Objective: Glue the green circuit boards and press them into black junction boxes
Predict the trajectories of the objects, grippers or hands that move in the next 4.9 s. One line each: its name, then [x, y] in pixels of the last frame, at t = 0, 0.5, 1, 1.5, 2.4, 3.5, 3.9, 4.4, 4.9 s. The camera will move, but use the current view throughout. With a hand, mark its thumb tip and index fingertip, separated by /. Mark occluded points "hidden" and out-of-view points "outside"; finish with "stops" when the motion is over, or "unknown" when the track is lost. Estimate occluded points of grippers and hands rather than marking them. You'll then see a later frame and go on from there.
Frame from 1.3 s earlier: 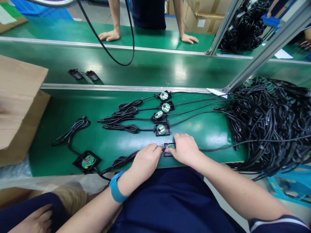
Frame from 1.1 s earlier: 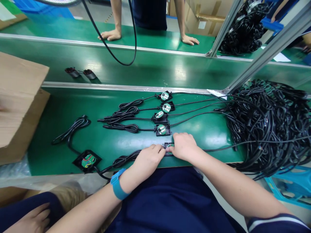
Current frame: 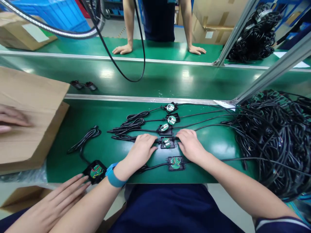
left hand: [155, 145]/[158, 140] [157, 141]/[160, 137] [162, 146]/[164, 143] [164, 143]/[160, 139] [166, 145]/[164, 140] [167, 150]/[170, 141] [165, 148]/[171, 141] [163, 150]/[170, 142] [163, 151]/[170, 142]
right hand: [179, 142]/[175, 139] [178, 147]/[177, 150] [178, 143]/[180, 149] [176, 142]/[178, 148] [175, 140]/[178, 142] stops

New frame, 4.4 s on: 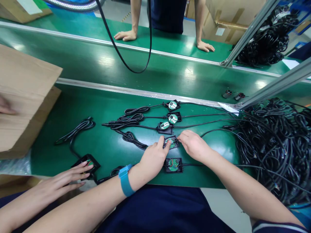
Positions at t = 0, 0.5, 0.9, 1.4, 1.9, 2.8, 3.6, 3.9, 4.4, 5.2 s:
black junction box with circuit board and cables: [171, 142] [171, 142] [171, 142] [171, 143] [172, 143] [169, 145] [169, 144] [168, 145] [170, 150] [170, 150]
left hand: [161, 150]/[170, 142] [161, 151]/[170, 142] [161, 150]/[170, 141] [161, 150]/[170, 141] [160, 150]/[170, 141] [160, 145]/[159, 150] [159, 146]/[159, 151] [160, 146]/[160, 150] [159, 142]/[159, 143] [163, 127]/[158, 127]
right hand: [180, 139]/[178, 142] [180, 138]/[178, 142] [179, 138]/[178, 143] [180, 140]/[181, 145] [173, 143]/[178, 142] [172, 145]/[176, 139] [168, 144]/[175, 139] [166, 146]/[174, 137] [167, 144]/[175, 139] [175, 133]/[173, 134]

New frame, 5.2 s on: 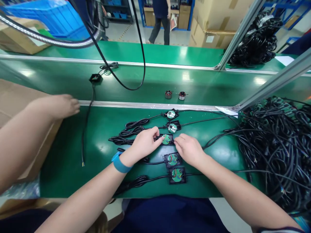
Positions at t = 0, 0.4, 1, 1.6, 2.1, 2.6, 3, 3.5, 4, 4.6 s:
right hand: [176, 142]/[174, 144] [177, 139]/[176, 142] [177, 139]/[177, 145] [175, 138]/[175, 140] [180, 141]/[178, 143] [177, 138]/[178, 144] [175, 137]/[178, 144] [176, 137]/[179, 143] [175, 140]/[177, 146] [174, 137]/[179, 138]

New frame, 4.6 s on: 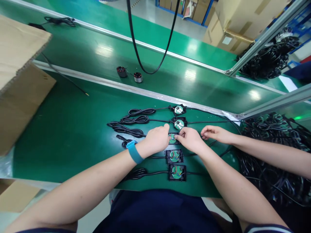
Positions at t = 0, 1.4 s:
left hand: [169, 137]/[167, 132] [163, 139]/[163, 143]

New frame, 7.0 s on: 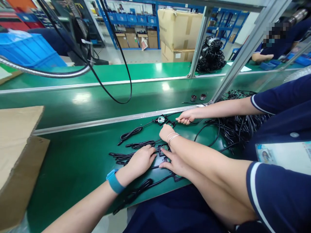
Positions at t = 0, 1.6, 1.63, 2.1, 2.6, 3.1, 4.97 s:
black junction box with circuit board and cables: [178, 176] hidden hidden hidden [173, 161] [171, 168] [170, 168]
left hand: [155, 154]/[155, 155] [162, 162]/[162, 148] [162, 162]/[162, 148] [152, 194]/[155, 184] [144, 166]/[150, 168] [143, 172]/[146, 171] [161, 178]/[160, 169]

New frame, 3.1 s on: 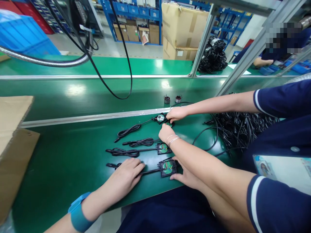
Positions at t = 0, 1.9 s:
left hand: [140, 171]/[143, 170] [158, 177]/[157, 169]

